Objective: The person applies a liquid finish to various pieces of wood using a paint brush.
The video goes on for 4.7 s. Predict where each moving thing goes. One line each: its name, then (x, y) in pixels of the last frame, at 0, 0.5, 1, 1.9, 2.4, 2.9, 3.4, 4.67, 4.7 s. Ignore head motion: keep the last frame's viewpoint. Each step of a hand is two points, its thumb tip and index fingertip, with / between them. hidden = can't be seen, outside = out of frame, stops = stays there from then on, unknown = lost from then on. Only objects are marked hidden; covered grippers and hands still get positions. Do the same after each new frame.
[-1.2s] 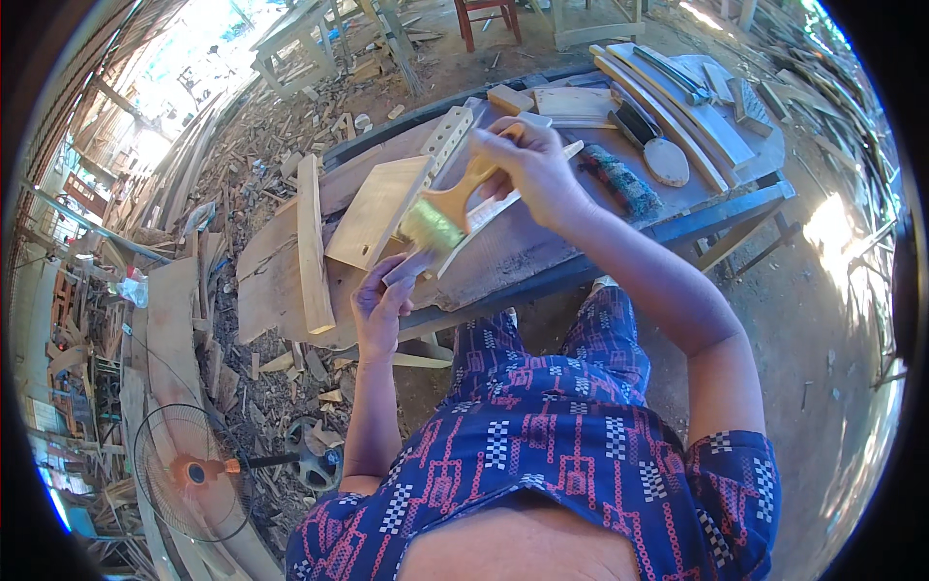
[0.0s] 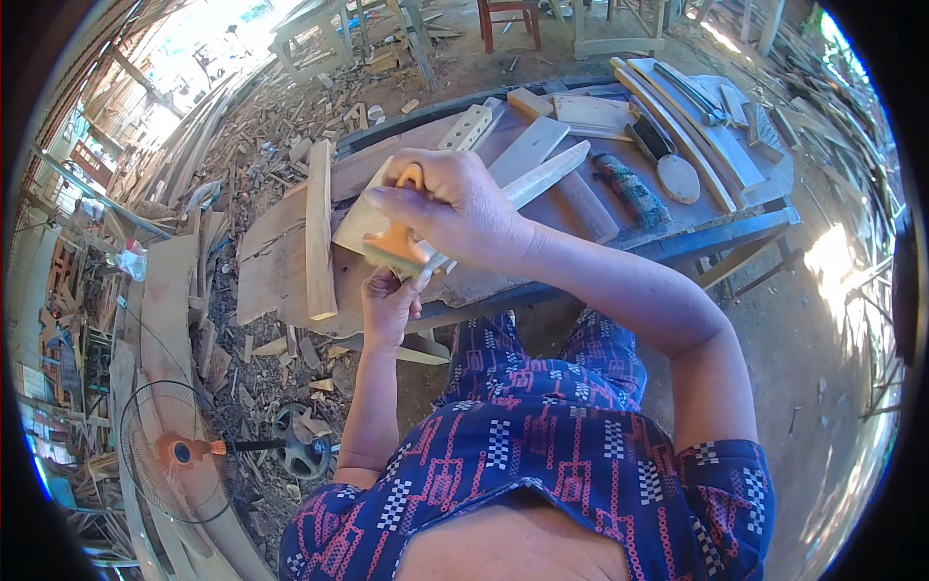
paint brush with orange wooden handle: (398, 237) (543, 145) (568, 146) (544, 150) (553, 161) (448, 221) (581, 133) (536, 164) (546, 159)
long slightly curved grey-brown wooden slat: (509, 196) (479, 217) (478, 208) (476, 204) (479, 210) (483, 219) (488, 201) (483, 215) (488, 213)
left hand: (425, 276)/(420, 262) (416, 269)/(416, 266) (407, 256)/(412, 259) (376, 244)/(409, 248) (391, 248)/(401, 240) (388, 253)/(404, 260) (389, 253)/(399, 270) (393, 257)/(412, 263) (394, 257)/(413, 262)
right hand: (384, 195)/(404, 196) (568, 97)/(569, 107) (568, 127)/(577, 128) (568, 108)/(567, 118) (542, 151)/(545, 148) (485, 169)/(475, 175) (604, 101)/(602, 109) (556, 118)/(554, 128) (569, 111)/(567, 121)

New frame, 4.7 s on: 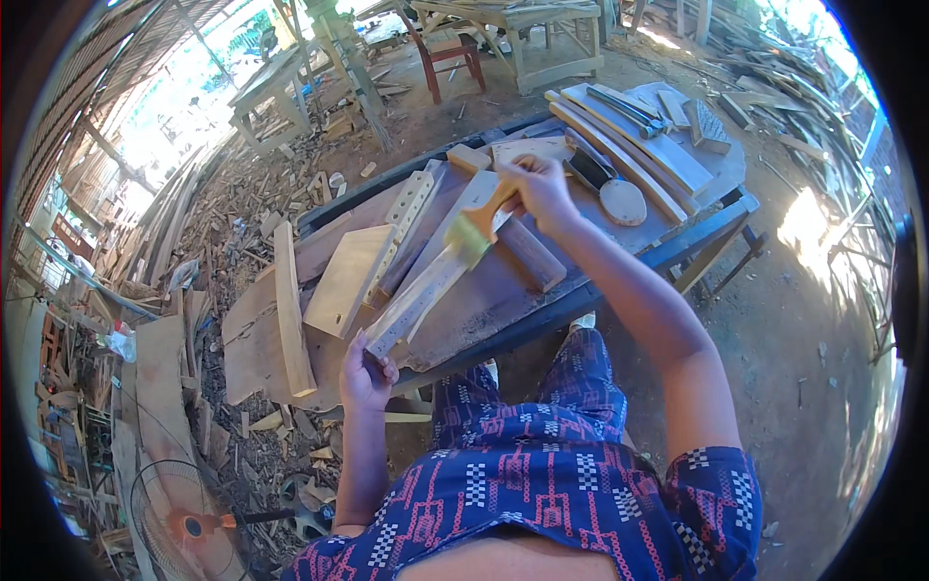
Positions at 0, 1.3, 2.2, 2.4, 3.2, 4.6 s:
paint brush with orange wooden handle: (482, 218) (373, 294) (496, 182) (443, 242) (515, 176) (565, 240)
long slightly curved grey-brown wooden slat: (438, 277) (439, 290) (448, 282) (443, 285) (438, 269) (379, 264)
left hand: (358, 332)/(376, 334) (404, 360)/(387, 335) (404, 362)/(387, 335) (401, 358)/(386, 336) (369, 343)/(395, 350) (312, 346)/(346, 347)
right hand: (496, 166)/(497, 176) (360, 235)/(370, 242) (487, 180)/(498, 181) (434, 240)/(444, 233) (539, 142)/(538, 152) (619, 241)/(604, 240)

